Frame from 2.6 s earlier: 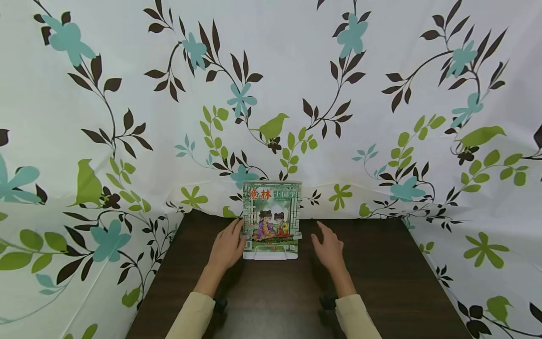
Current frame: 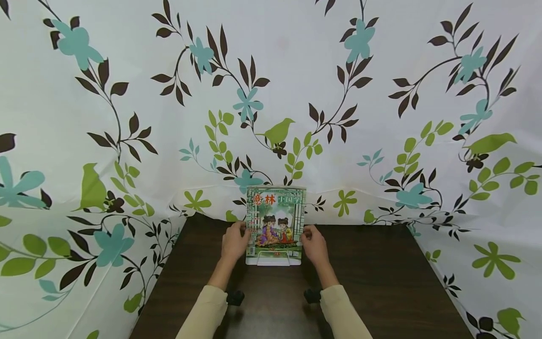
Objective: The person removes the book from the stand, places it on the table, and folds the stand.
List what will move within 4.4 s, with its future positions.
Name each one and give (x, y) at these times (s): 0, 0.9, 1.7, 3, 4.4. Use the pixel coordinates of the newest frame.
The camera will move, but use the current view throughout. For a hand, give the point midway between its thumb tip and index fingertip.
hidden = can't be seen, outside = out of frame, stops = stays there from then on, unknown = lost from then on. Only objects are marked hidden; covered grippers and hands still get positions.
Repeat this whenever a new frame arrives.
green illustrated book: (275, 223) (275, 223) (275, 222) (275, 217) (276, 211)
left hand: (244, 229) (244, 231) (243, 231) (243, 226) (244, 217)
right hand: (301, 234) (302, 234) (302, 234) (302, 228) (304, 220)

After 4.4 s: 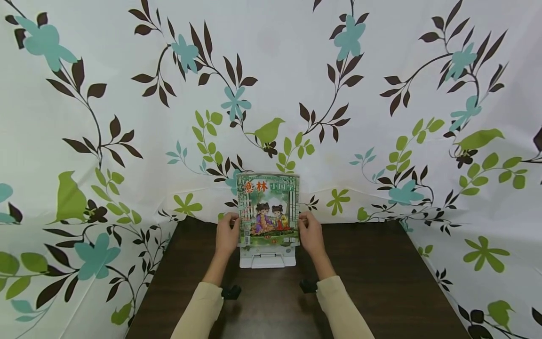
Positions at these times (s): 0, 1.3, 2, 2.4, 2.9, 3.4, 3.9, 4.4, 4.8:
green illustrated book: (268, 212) (275, 204) (285, 202) (292, 202) (304, 204) (319, 206) (330, 207) (339, 213) (344, 219)
left hand: (236, 220) (242, 210) (250, 208) (257, 208) (268, 207) (284, 208) (293, 207) (304, 212) (309, 215)
right hand: (297, 220) (304, 214) (313, 215) (320, 217) (330, 221) (345, 226) (356, 228) (367, 236) (373, 242)

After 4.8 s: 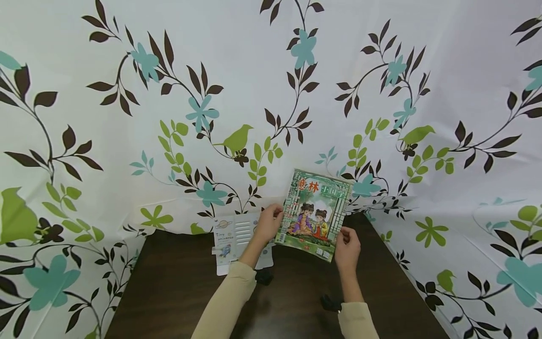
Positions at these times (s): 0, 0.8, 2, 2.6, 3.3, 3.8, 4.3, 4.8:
green illustrated book: (313, 215) (322, 228) (323, 243) (322, 248) (321, 251) (321, 256) (322, 258) (325, 262)
left hand: (281, 214) (293, 225) (296, 238) (295, 242) (294, 244) (294, 250) (294, 254) (298, 258)
right hand: (341, 234) (352, 247) (352, 260) (352, 263) (350, 266) (350, 269) (352, 269) (355, 271)

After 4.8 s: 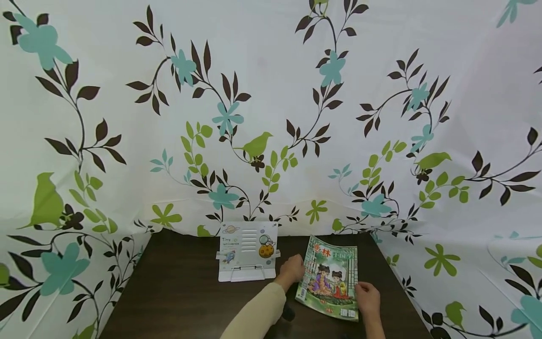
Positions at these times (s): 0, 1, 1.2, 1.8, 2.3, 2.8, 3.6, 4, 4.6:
left hand: (302, 271) (301, 274) (301, 274) (304, 276) (305, 257) (280, 235) (237, 215) (230, 217) (223, 221)
right hand: (359, 290) (360, 301) (360, 303) (358, 296) (349, 275) (334, 265) (299, 269) (280, 275) (267, 283)

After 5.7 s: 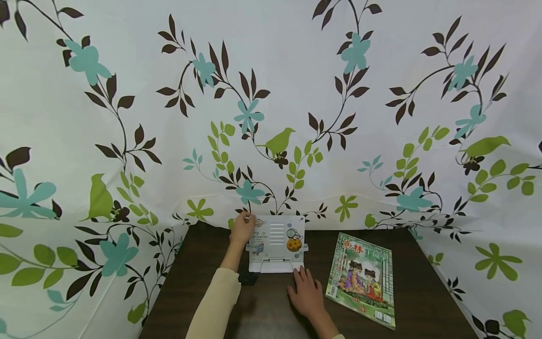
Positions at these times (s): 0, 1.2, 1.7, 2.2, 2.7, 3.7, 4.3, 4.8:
white folding book stand: (277, 244) (277, 244) (276, 244) (275, 246) (273, 248) (270, 252) stops
left hand: (250, 217) (249, 219) (248, 222) (246, 225) (243, 230) (241, 237) (242, 242) (242, 246)
right hand: (289, 283) (290, 282) (292, 278) (293, 276) (291, 273) (291, 268) stops

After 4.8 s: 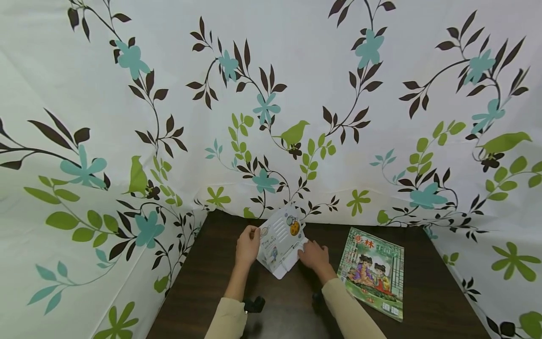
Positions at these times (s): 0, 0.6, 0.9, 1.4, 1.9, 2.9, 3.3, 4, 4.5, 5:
white folding book stand: (280, 241) (281, 243) (283, 243) (286, 244) (288, 244) stops
left hand: (256, 232) (261, 238) (265, 242) (272, 246) (278, 249) (281, 250) (276, 253) (274, 244) (281, 244) (282, 247)
right hand: (301, 253) (301, 250) (300, 248) (301, 245) (304, 241) (305, 234) (299, 224) (283, 225) (280, 225) (279, 226)

